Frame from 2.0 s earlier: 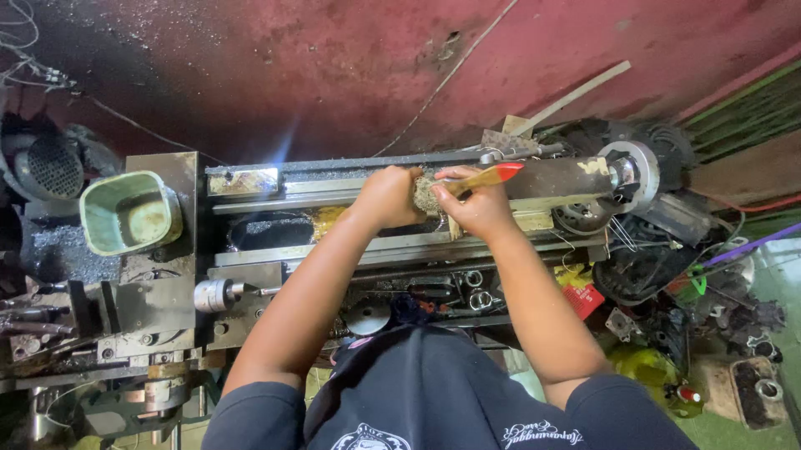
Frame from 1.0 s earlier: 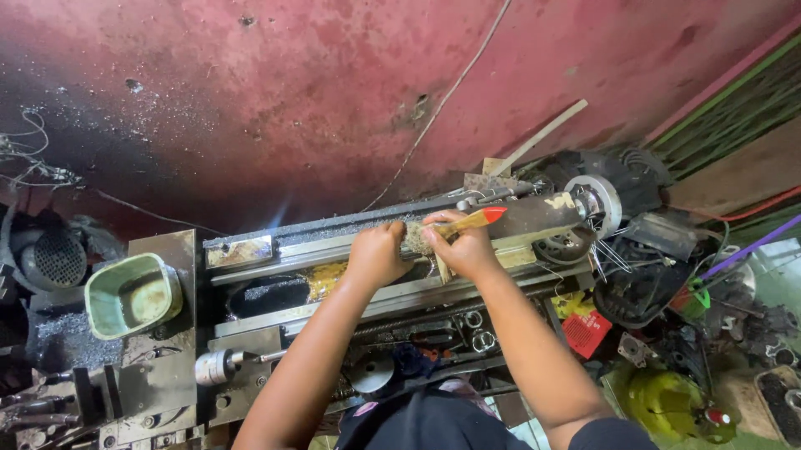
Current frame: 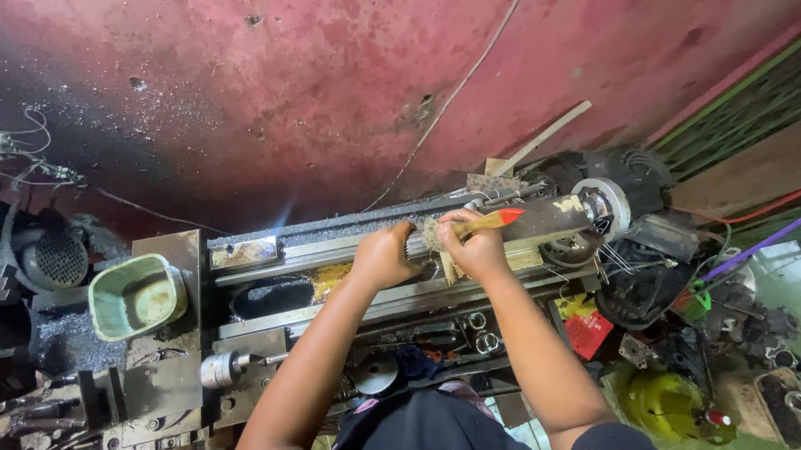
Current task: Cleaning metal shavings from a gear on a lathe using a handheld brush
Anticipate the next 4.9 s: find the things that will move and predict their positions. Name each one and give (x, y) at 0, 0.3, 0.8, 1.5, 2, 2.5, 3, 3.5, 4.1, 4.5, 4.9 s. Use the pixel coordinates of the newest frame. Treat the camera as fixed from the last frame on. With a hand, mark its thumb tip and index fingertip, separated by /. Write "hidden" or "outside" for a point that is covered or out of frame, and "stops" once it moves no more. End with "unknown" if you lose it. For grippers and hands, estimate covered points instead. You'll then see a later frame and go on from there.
wooden brush with red handle tip: (467, 226) (456, 237) (458, 237) (461, 235) (459, 241) (461, 252) (458, 248) (456, 259) (458, 257) (466, 252) (459, 262)
right hand: (442, 229)/(440, 222) (426, 242)/(427, 233) (426, 241)/(428, 233) (430, 238)/(429, 232) (429, 243)/(427, 238) (438, 247)/(439, 246) (433, 245)/(434, 245) (422, 259)/(426, 251) (422, 257)/(425, 248) (431, 248)/(433, 241) (431, 250)/(433, 248)

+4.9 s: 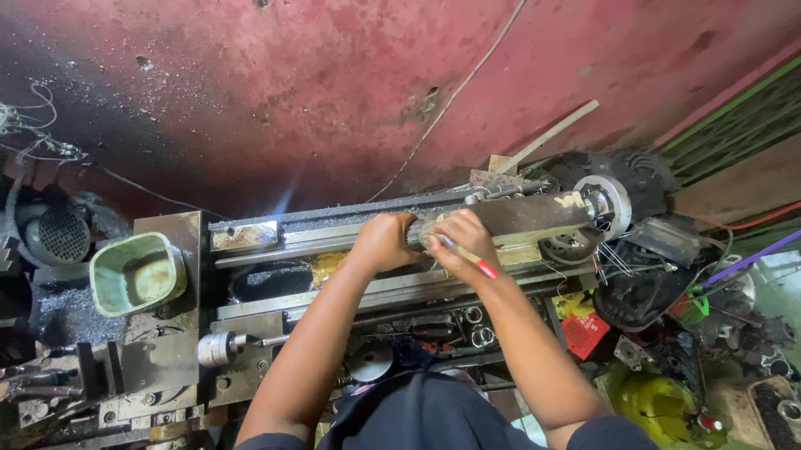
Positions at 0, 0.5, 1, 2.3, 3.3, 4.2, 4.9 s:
right hand: (430, 237)/(432, 235) (419, 249)/(420, 243) (416, 247)/(419, 238) (419, 250)/(425, 243) (416, 247)/(424, 241) (427, 242)/(431, 234) (434, 234)/(439, 229)

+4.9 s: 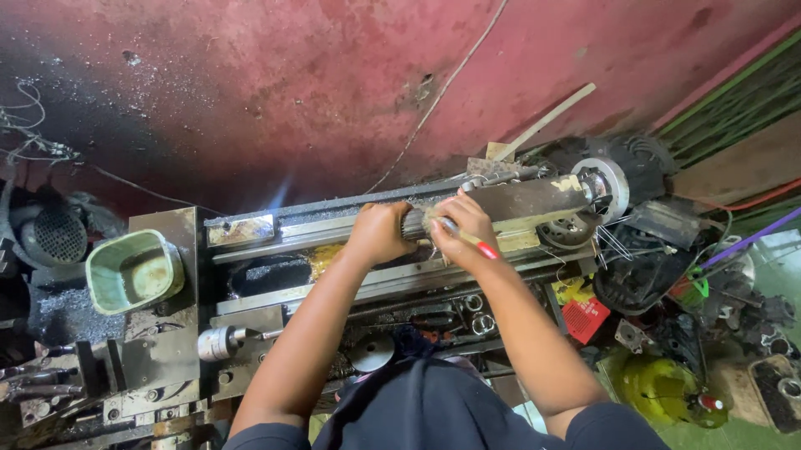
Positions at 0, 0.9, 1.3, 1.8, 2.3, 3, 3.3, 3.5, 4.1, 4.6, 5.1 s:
wooden brush with red handle tip: (461, 234) (453, 237) (466, 233) (451, 264) (450, 264) (453, 256) (448, 262) (458, 261) (458, 262) (446, 266) (450, 262)
right hand: (430, 223)/(434, 217) (414, 233)/(422, 226) (429, 222)/(434, 215) (431, 252)/(420, 239) (433, 248)/(422, 238) (432, 245)/(420, 234) (426, 253)/(415, 242) (438, 252)/(429, 239) (436, 252)/(430, 239) (424, 256)/(417, 244) (434, 264)/(423, 242)

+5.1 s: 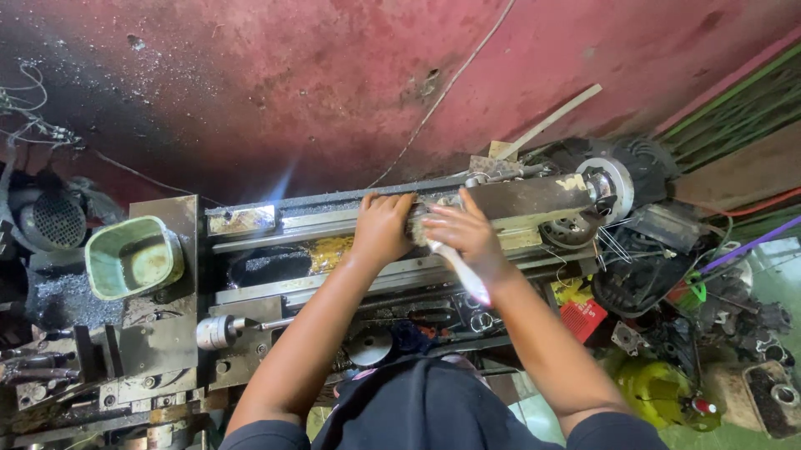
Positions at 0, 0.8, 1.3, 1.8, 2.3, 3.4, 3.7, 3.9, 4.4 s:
wooden brush with red handle tip: (451, 256) (443, 257) (442, 236) (457, 248) (458, 249) (453, 242) (470, 224) (458, 234) (458, 238)
left hand: (411, 236)/(413, 199) (415, 237)/(406, 213) (418, 241)/(409, 214) (416, 241)/(408, 215) (415, 240)/(413, 200) (412, 237)/(405, 217) (417, 239)/(407, 214) (419, 242)/(412, 212) (411, 237)/(408, 206)
right hand: (434, 257)/(424, 236) (419, 247)/(418, 234) (425, 235)/(422, 212) (432, 243)/(432, 222) (438, 247)/(432, 230) (432, 244)/(426, 235) (442, 227)/(435, 217) (430, 235)/(424, 227) (433, 245)/(425, 222)

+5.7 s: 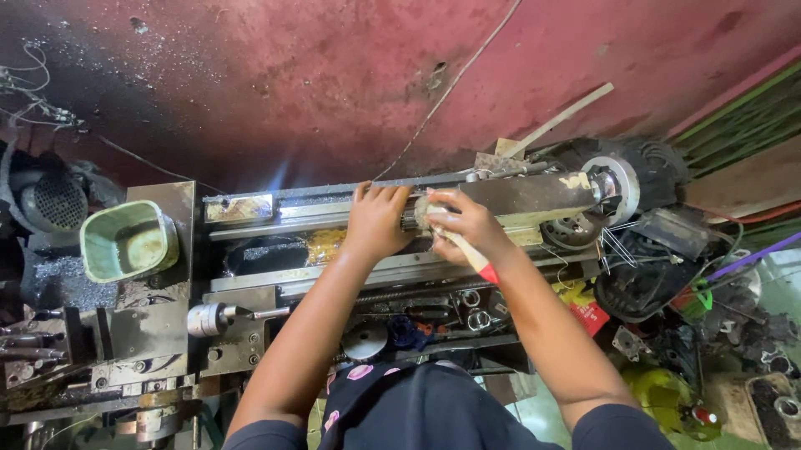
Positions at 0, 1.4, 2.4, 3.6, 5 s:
wooden brush with red handle tip: (457, 240) (466, 208) (469, 207) (468, 204) (467, 199)
left hand: (411, 234)/(408, 192) (416, 237)/(408, 205) (411, 233)/(407, 206) (422, 235)/(404, 215) (423, 241)/(407, 203)
right hand: (435, 240)/(425, 223) (439, 201)/(442, 200) (442, 196)/(442, 194) (443, 197)/(442, 200) (443, 188)/(443, 190)

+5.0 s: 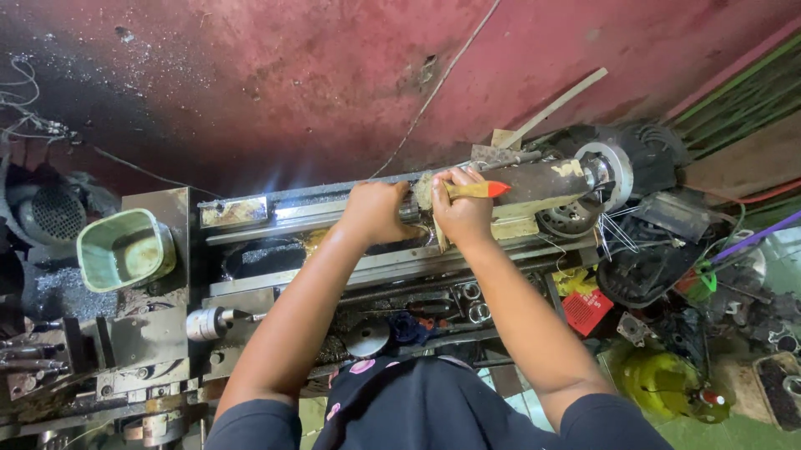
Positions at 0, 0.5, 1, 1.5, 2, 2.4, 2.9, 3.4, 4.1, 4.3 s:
wooden brush with red handle tip: (461, 191) (461, 192) (462, 196) (459, 199) (456, 200) (462, 197) (456, 196) (465, 195) (452, 212) (458, 203)
left hand: (418, 236)/(402, 198) (415, 224)/(408, 193) (411, 232)/(410, 190) (413, 222)/(404, 195) (413, 230)/(405, 190) (411, 224)/(416, 200) (416, 248)/(415, 241) (415, 229)/(403, 191) stops
right hand: (436, 181)/(436, 184) (436, 182)/(436, 179) (437, 191)/(439, 193) (435, 193)/(438, 197) (428, 190)/(429, 189) (434, 191)/(434, 190) (427, 184)/(430, 180) (437, 185)/(439, 187) (420, 211)/(422, 209) (427, 197)/(426, 195)

